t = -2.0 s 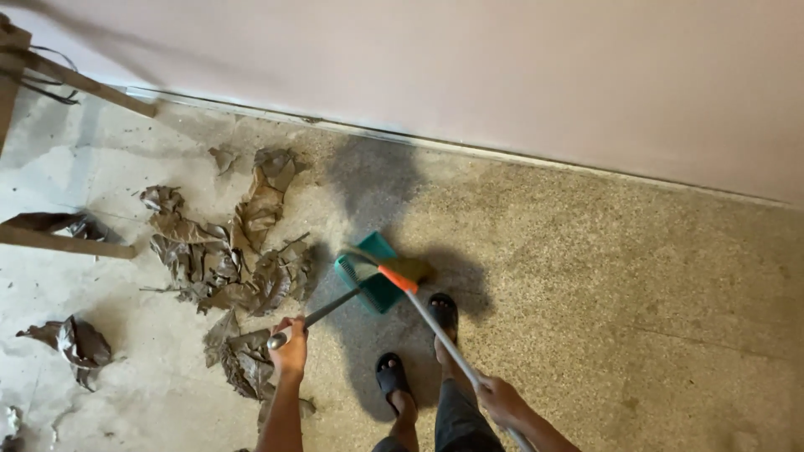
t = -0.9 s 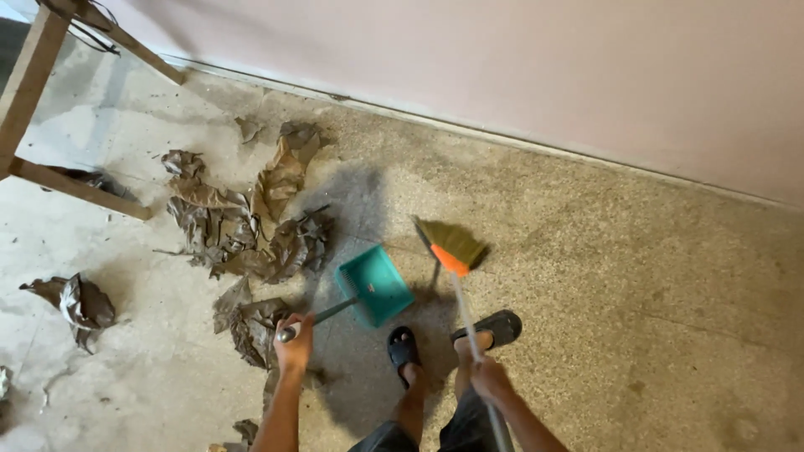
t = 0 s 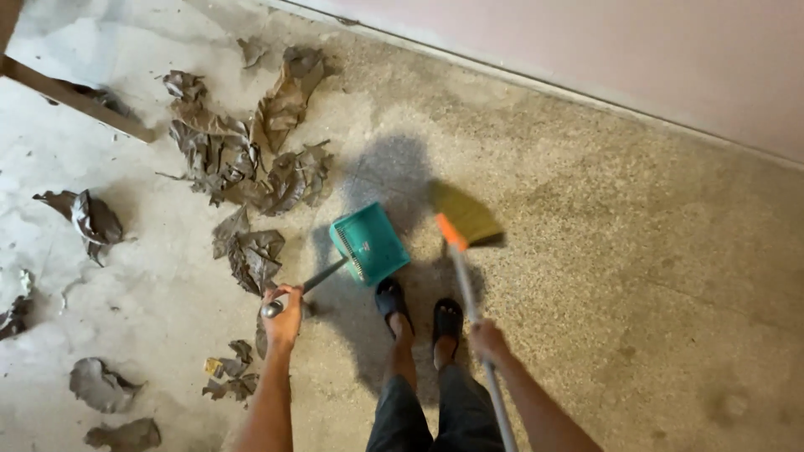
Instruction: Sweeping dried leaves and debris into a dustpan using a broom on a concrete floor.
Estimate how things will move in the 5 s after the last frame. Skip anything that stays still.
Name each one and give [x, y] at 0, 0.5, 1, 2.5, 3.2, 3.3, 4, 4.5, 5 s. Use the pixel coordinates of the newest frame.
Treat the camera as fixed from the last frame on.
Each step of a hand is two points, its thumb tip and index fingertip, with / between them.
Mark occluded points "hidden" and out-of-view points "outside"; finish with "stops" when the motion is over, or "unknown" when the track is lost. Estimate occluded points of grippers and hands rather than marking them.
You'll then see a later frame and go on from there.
broom with orange head and gray handle: [454, 241] [432, 227] [359, 324] [353, 399] [351, 446] outside outside [307, 436] outside
teal long-handled dustpan: [366, 247] [356, 284] [343, 317] [321, 416] outside outside outside outside outside
left hand: [296, 288]/[294, 295] [285, 338]/[283, 347] [282, 373]/[283, 384] outside outside outside outside outside outside
right hand: [475, 323]/[476, 320] [497, 346]/[494, 332] [442, 405]/[438, 398] [459, 424]/[453, 417] [449, 447]/[445, 446] outside/[457, 450] outside/[444, 447] [387, 433]/[394, 415] [427, 446]/[417, 430]

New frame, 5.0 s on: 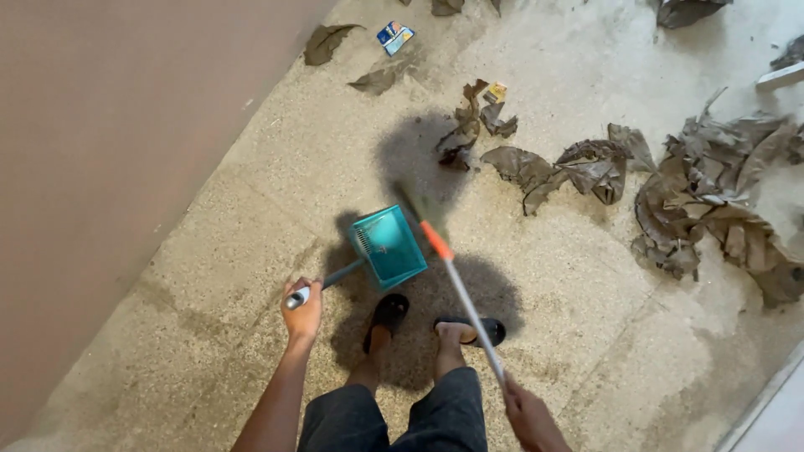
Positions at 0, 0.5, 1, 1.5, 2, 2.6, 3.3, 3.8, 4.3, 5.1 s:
broom with orange head and gray handle: [442, 250] [377, 272] [393, 206] [329, 221] [323, 254] [322, 198] [240, 121] [249, 257] [208, 183] [122, 301]
teal long-handled dustpan: [383, 251] [360, 257] [315, 261] [301, 263] [285, 276] [261, 262] [206, 267] [196, 268] [213, 293] [212, 319]
left hand: [318, 280]/[318, 292] [311, 286]/[312, 299] [259, 316]/[263, 324] [254, 328]/[257, 337] [263, 322]/[270, 331] [253, 311]/[256, 316] [194, 340]/[199, 345] [182, 349]/[190, 353] [217, 378]/[222, 382] [241, 392]/[241, 396]
right hand: [504, 389]/[503, 371] [433, 378]/[428, 366] [437, 299]/[436, 293] [473, 287]/[461, 273] [423, 285]/[426, 286] [398, 258]/[399, 253] [327, 182]/[331, 176] [337, 222]/[341, 223] [306, 201]/[297, 191] [222, 231]/[204, 236]

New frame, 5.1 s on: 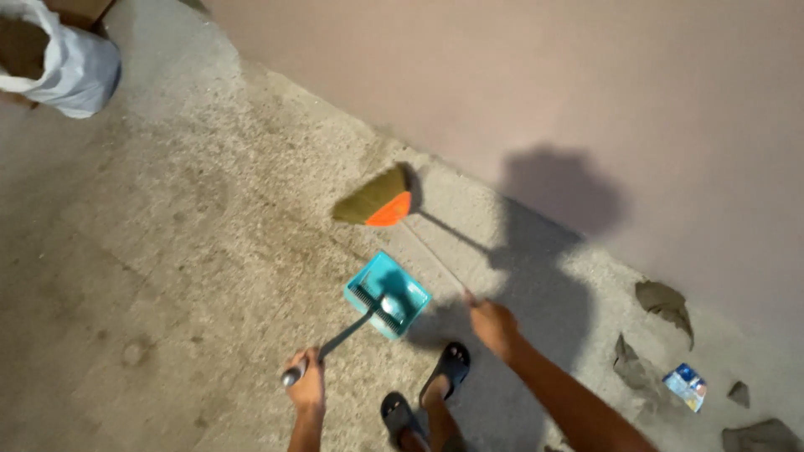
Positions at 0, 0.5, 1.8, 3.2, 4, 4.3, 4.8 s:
broom with orange head and gray handle: [396, 216] [543, 272] [454, 350] [496, 370] [542, 448] [422, 386] [444, 356]
teal long-handled dustpan: [383, 298] [419, 304] [417, 335] [391, 342] [403, 375] [398, 379] [330, 418]
left hand: [316, 348]/[313, 353] [341, 351]/[344, 360] [359, 320]/[352, 324] [319, 336]/[315, 344] [342, 376]/[337, 382] [348, 386]/[347, 387] outside
right hand: [478, 314]/[468, 288] [572, 373]/[572, 350] outside outside outside outside outside

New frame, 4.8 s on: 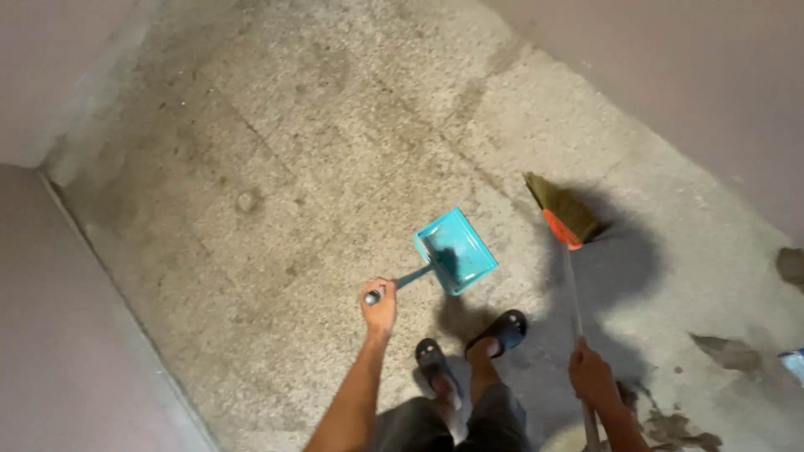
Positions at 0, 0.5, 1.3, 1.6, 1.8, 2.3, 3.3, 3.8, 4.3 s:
broom with orange head and gray handle: [565, 237] [484, 246] [469, 223] [545, 102] [533, 133] [509, 100] [417, 58] [505, 142] hidden
teal long-handled dustpan: [451, 255] [424, 265] [439, 243] [448, 195] [451, 170] [459, 147] [487, 154] [499, 145] [454, 73]
left hand: [394, 281]/[396, 289] [384, 294]/[386, 303] [376, 297]/[380, 304] [374, 254]/[376, 264] [412, 218]/[409, 219] [404, 215]/[401, 220] [471, 244]/[472, 244] [479, 218]/[489, 222] [380, 207]/[382, 205]
right hand: [574, 352]/[580, 341] [564, 399]/[560, 383] [582, 348]/[571, 331] [599, 208]/[602, 200] [573, 220]/[577, 216] [632, 179]/[627, 178] [520, 90]/[502, 89] [637, 130]/[616, 134] unknown

